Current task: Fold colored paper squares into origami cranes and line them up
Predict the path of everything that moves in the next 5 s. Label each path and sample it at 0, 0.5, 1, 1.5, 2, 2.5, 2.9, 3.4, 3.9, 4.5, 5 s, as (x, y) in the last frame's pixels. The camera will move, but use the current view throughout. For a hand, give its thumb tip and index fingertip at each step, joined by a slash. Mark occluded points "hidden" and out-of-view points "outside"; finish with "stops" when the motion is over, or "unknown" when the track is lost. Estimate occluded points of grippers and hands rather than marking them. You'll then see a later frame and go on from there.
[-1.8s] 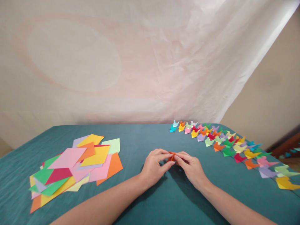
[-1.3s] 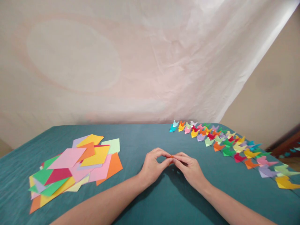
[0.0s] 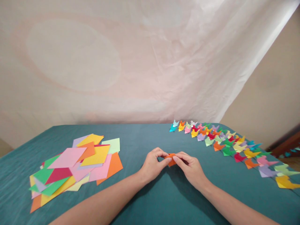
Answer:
folded orange origami paper: (172, 159) (173, 163) (171, 167) stops
left hand: (170, 159)/(172, 160) (171, 159)/(170, 158) (169, 160)/(170, 158) (167, 162)/(169, 162) (168, 167)/(171, 168) (166, 168)/(172, 168) (162, 167)/(173, 168) (161, 168)/(172, 171) (158, 169)/(170, 174) (154, 174)/(170, 178) (159, 166)/(166, 167)
right hand: (175, 158)/(170, 158) (174, 158)/(172, 161) (173, 158)/(173, 165) (171, 159)/(173, 162) (172, 161)/(172, 162) stops

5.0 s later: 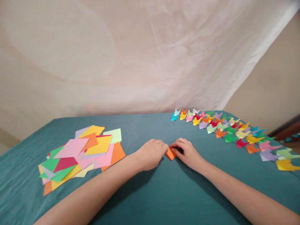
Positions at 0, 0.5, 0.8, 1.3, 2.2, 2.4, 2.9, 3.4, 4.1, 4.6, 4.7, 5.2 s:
left hand: (160, 153)/(167, 154) (167, 160)/(171, 160) (167, 162)/(171, 161) (167, 163)/(171, 160) (163, 163)/(166, 161) (164, 164)/(167, 161) (176, 164)/(169, 155) (170, 155)/(168, 155) (164, 159)/(167, 158) (164, 156)/(167, 155) (164, 156)/(168, 155) (162, 161)/(168, 157)
right hand: (174, 149)/(170, 149) (173, 149)/(170, 149) (174, 151)/(170, 149) (179, 155)/(172, 153) (184, 157)/(178, 157) (184, 157)/(177, 157) (182, 150)/(175, 152) (179, 150)/(170, 148) (175, 154)/(169, 150) (174, 157)/(169, 153) (175, 159)/(169, 153) (177, 158)/(170, 155)

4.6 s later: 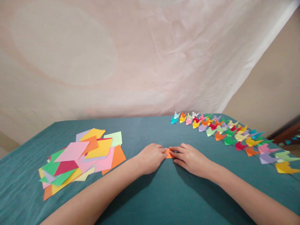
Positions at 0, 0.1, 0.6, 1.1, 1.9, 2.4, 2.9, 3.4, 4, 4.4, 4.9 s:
right hand: (174, 160)/(170, 156) (175, 162)/(169, 156) (178, 161)/(171, 158) (177, 158)/(171, 156) (175, 156)/(172, 157) (172, 153)/(173, 156) stops

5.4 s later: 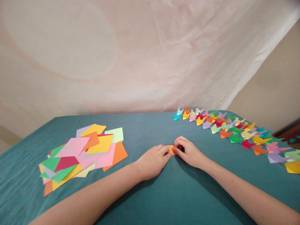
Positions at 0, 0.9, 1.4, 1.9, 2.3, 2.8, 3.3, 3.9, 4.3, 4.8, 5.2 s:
left hand: (168, 160)/(172, 156) (168, 160)/(173, 156) (168, 160)/(174, 155) (166, 161)/(171, 160) (158, 154)/(172, 155) (166, 159)/(173, 156) (168, 160)/(171, 157) (167, 163)/(174, 160) (166, 162)/(172, 162) (166, 163)/(170, 164) (164, 162)/(170, 165)
right hand: (176, 148)/(176, 151) (175, 148)/(175, 151) (175, 148)/(175, 142) (175, 148)/(176, 141) (175, 148)/(176, 141) (175, 148)/(176, 141) (176, 147)/(176, 141) (176, 147)/(176, 139) (176, 146)/(177, 137) (177, 145)/(177, 139) (182, 149)/(173, 150)

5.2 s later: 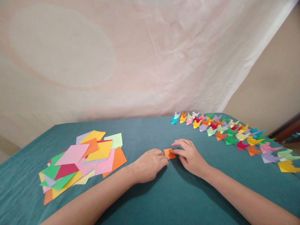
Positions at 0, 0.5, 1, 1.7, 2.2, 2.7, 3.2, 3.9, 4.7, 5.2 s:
left hand: (163, 166)/(169, 168) (162, 166)/(166, 169) (160, 165)/(165, 169) (160, 156)/(169, 150) (162, 158)/(169, 152) (162, 159)/(171, 158) (163, 160)/(169, 159) (165, 160)/(168, 160) (168, 160)/(169, 160) (169, 158)/(169, 160)
right hand: (179, 153)/(171, 154) (178, 156)/(172, 158) (179, 154)/(174, 156) (178, 158)/(172, 156) (174, 158)/(172, 157) (172, 160)/(170, 158) (172, 160)/(170, 160) (171, 162)/(165, 161) (173, 158)/(168, 152) (175, 159)/(167, 153)

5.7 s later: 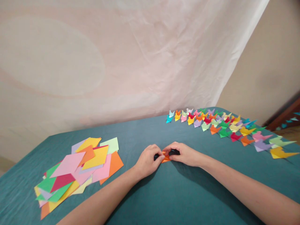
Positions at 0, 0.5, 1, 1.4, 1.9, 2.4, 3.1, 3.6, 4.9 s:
left hand: (164, 157)/(164, 159) (163, 155)/(163, 158) (163, 155)/(162, 158) (162, 155)/(162, 157) (164, 167)/(167, 159) (170, 175)/(167, 159) stops
right hand: (171, 157)/(163, 153) (171, 157)/(163, 154) (178, 157)/(165, 162) (181, 163)/(166, 162) (179, 163)/(165, 162) (179, 163)/(166, 161) (178, 163)/(165, 161) (177, 164)/(166, 162) (179, 160)/(169, 163)

